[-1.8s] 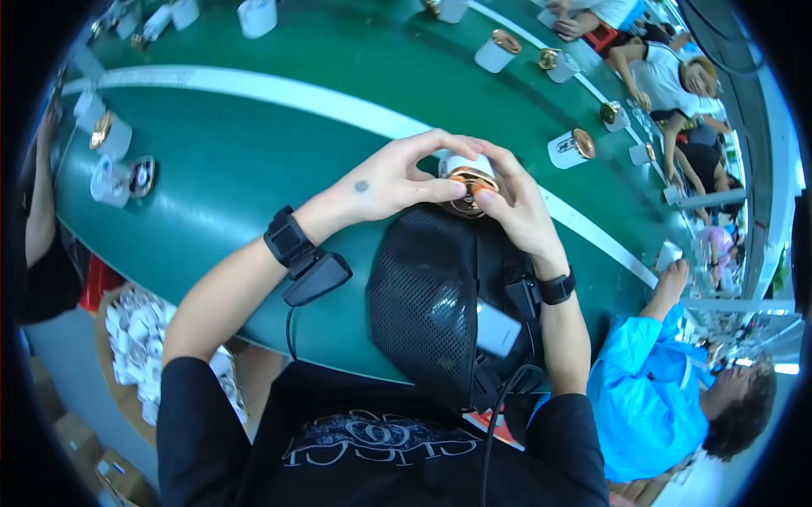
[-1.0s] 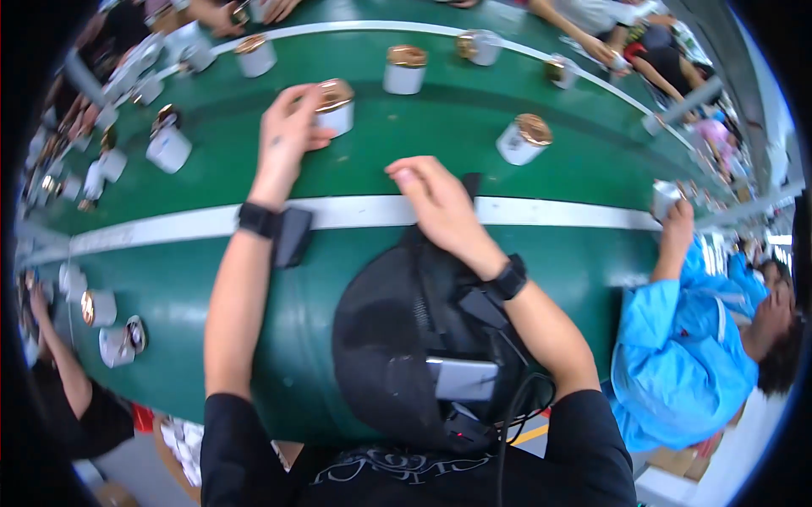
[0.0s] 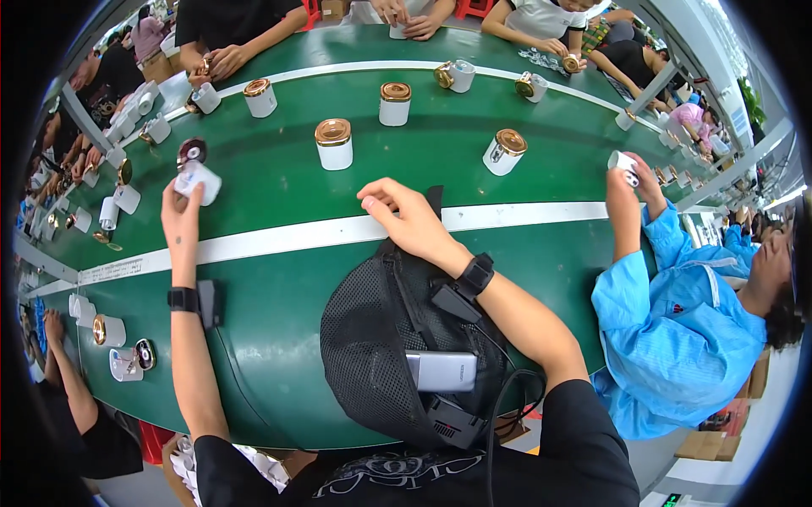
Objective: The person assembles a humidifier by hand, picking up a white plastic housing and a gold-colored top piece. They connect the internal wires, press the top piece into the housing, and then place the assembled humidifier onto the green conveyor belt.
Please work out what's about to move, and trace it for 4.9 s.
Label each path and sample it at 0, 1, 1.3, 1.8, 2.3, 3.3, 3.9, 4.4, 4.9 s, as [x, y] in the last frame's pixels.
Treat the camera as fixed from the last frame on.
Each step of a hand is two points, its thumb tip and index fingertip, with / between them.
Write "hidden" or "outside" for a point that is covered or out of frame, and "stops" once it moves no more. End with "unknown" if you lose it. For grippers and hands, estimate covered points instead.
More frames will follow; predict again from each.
white humidifier with gold top: [197, 179] [334, 249] [328, 252] [342, 253] [343, 262] [345, 264] [349, 274] [361, 269] [349, 270]
left hand: [202, 185]/[185, 174] [354, 275]/[336, 229] [351, 267]/[356, 239] [345, 254]/[356, 235] [348, 276]/[350, 236] [352, 280]/[357, 236] [348, 266]/[367, 248] [372, 298]/[366, 248] [361, 303]/[352, 254]
right hand: [367, 205]/[363, 200] [332, 236]/[330, 198] [312, 251]/[310, 205] [337, 243]/[323, 211] [356, 252]/[336, 212] [362, 270]/[330, 235] [369, 301]/[322, 225] [368, 300]/[344, 230] [350, 311]/[344, 232]

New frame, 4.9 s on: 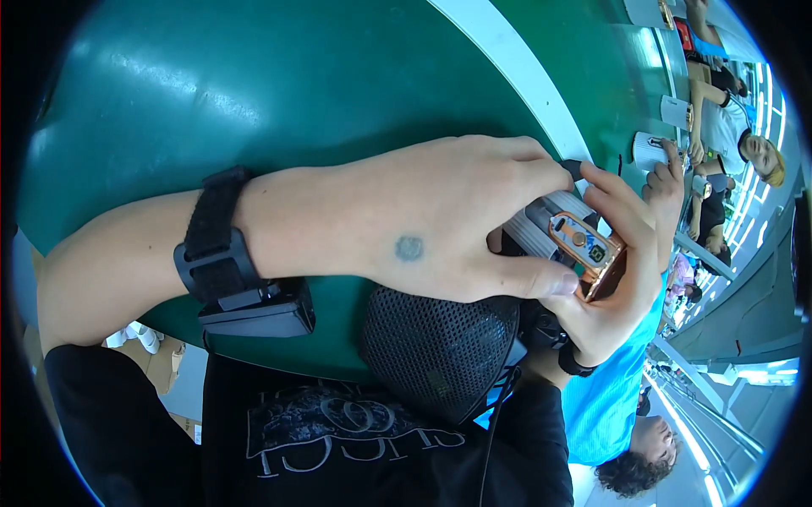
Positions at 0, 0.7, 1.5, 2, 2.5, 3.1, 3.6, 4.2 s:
white humidifier with gold top: [568, 242] [567, 210] [564, 192] [694, 287] [672, 172] [686, 153] stops
white humidifier with gold top: hidden hidden hidden hidden hidden [514, 94] [549, 121] [546, 134]
left hand: [522, 267]/[555, 194] [532, 222]/[557, 172] [579, 191]/[556, 151] unknown
right hand: [511, 274]/[594, 184] [516, 252]/[601, 160] [530, 163]/[560, 118] [706, 197]/[687, 186] [662, 135]/[670, 138] [533, 156]/[518, 124] [605, 145]/[618, 106] [564, 123]/[575, 74]

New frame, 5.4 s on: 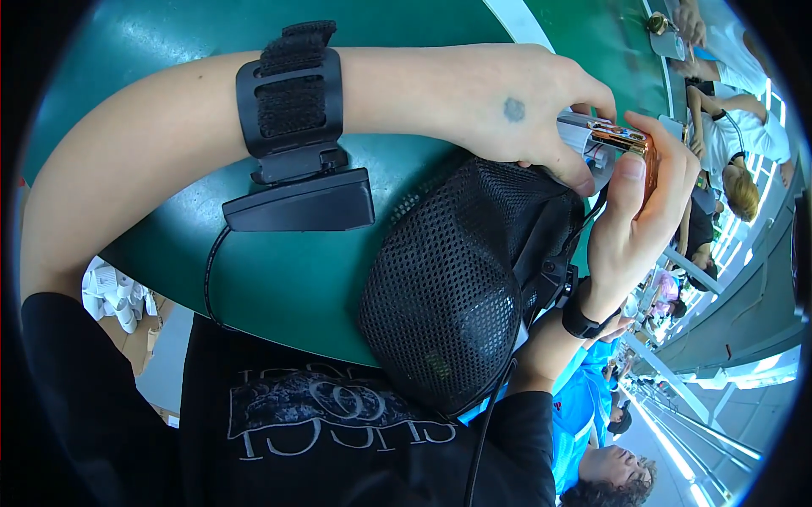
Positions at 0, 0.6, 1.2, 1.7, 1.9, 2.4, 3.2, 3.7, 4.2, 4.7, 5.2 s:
white humidifier with gold top: [601, 150] [602, 147] [589, 150] [589, 153] [586, 155] [581, 146] [698, 159] [698, 159] hidden hidden hidden
white humidifier with gold top: hidden hidden hidden hidden hidden hidden [631, 9] [626, 129] [640, 129] [607, 112] [583, 101]
left hand: [578, 192]/[592, 125] [588, 198]/[590, 127] [559, 184]/[569, 135] [565, 188]/[570, 136] [571, 180]/[566, 137] [599, 167]/[569, 139] [549, 27]/[554, 12] [543, 148]/[596, 64] [575, 171]/[579, 98] [590, 135]/[582, 89] [580, 148]/[587, 90]
right hand: [631, 146]/[637, 115] [629, 146]/[635, 119] [620, 160]/[633, 131] [584, 156]/[617, 122] [555, 161]/[601, 113] [532, 185]/[577, 108] [586, 45]/[618, 15] [678, 119]/[648, 74] [675, 154]/[663, 83] [656, 137]/[653, 82] [632, 136]/[639, 71]

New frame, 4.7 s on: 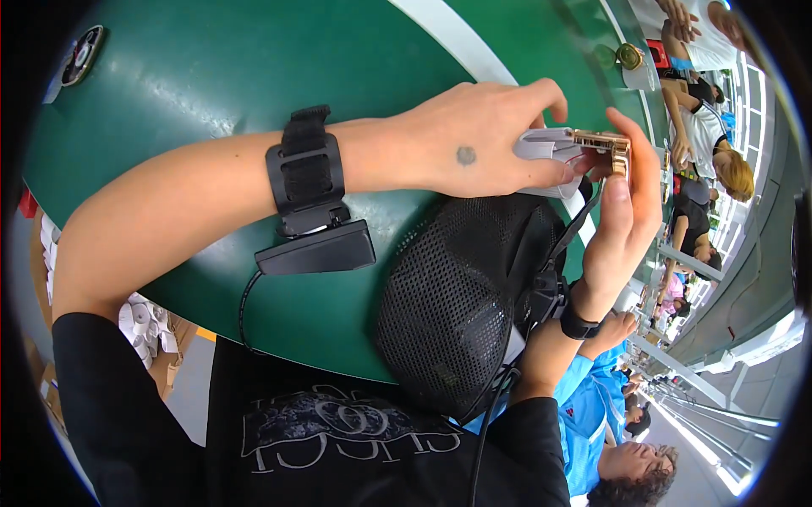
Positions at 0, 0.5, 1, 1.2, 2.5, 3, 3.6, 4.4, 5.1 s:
white humidifier with gold top: [566, 158] [555, 152] [558, 160] [562, 163] [563, 164] [569, 169] [561, 177] [646, 172] hidden
white humidifier with gold top: hidden hidden hidden hidden hidden hidden hidden [587, 66] [568, 165]
left hand: [561, 171]/[553, 130] [554, 184]/[557, 130] [563, 189]/[548, 142] [564, 186]/[550, 142] [571, 178]/[535, 144] [567, 188]/[537, 163] [607, 165]/[579, 156] [550, 111]/[544, 65] [531, 181]/[545, 144]
right hand: [614, 166]/[613, 113] [595, 167]/[601, 104] [595, 183]/[618, 120] [605, 183]/[618, 121] [603, 184]/[616, 122] [560, 194]/[583, 126] [535, 164]/[573, 107] [567, 54]/[608, 60] [578, 144]/[590, 126]

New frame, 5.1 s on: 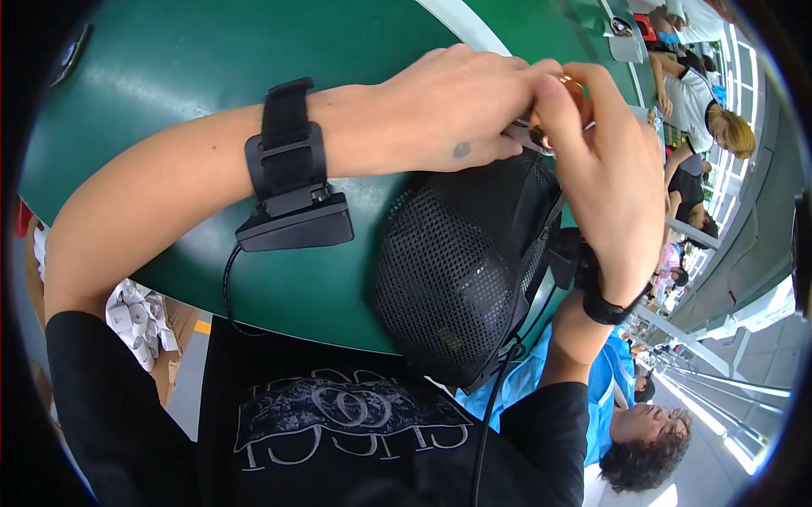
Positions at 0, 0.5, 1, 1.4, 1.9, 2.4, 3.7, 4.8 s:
white humidifier with gold top: [546, 120] [545, 119] [541, 123] [537, 120] [541, 119] [534, 120] [556, 126] [583, 86]
left hand: [506, 135]/[516, 97] [511, 151]/[524, 96] [549, 148]/[526, 109] [537, 146]/[516, 101] [537, 148]/[517, 101] [531, 145]/[522, 103] [549, 132]/[529, 106] [518, 53]/[537, 21]
right hand: [545, 87]/[560, 74] [616, 152]/[594, 93] [585, 141]/[590, 90] [575, 136]/[588, 87] [576, 128]/[582, 77] [560, 138]/[571, 82] [480, 138]/[526, 31] [587, 61]/[608, 10]

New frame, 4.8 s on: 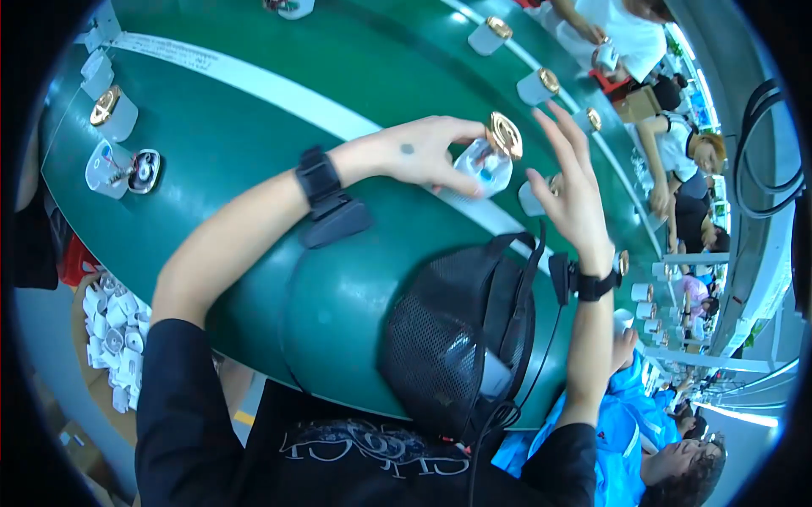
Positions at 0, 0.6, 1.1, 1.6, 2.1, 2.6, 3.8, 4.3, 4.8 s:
white humidifier with gold top: [487, 160] [463, 217] [459, 213] [458, 212] [463, 216] [458, 221] [527, 151] [528, 156] [531, 173]
white humidifier with gold top: [292, 6] hidden hidden hidden hidden hidden [383, 27] [414, 37] [428, 243]
left hand: [481, 189]/[496, 151] [453, 253]/[463, 212] [461, 228]/[451, 217] [459, 232]/[441, 218] [455, 240]/[440, 216] [441, 246]/[428, 218] [397, 58]/[366, 24] [432, 55]/[403, 16] [423, 265]/[453, 187]
right hand: [538, 173]/[543, 124] [485, 244]/[484, 181] [502, 164]/[486, 169] [478, 187]/[479, 171] [473, 208]/[493, 166] [448, 236]/[465, 177] [516, 144]/[542, 122] [518, 159]/[550, 123] [467, 162]/[439, 147]

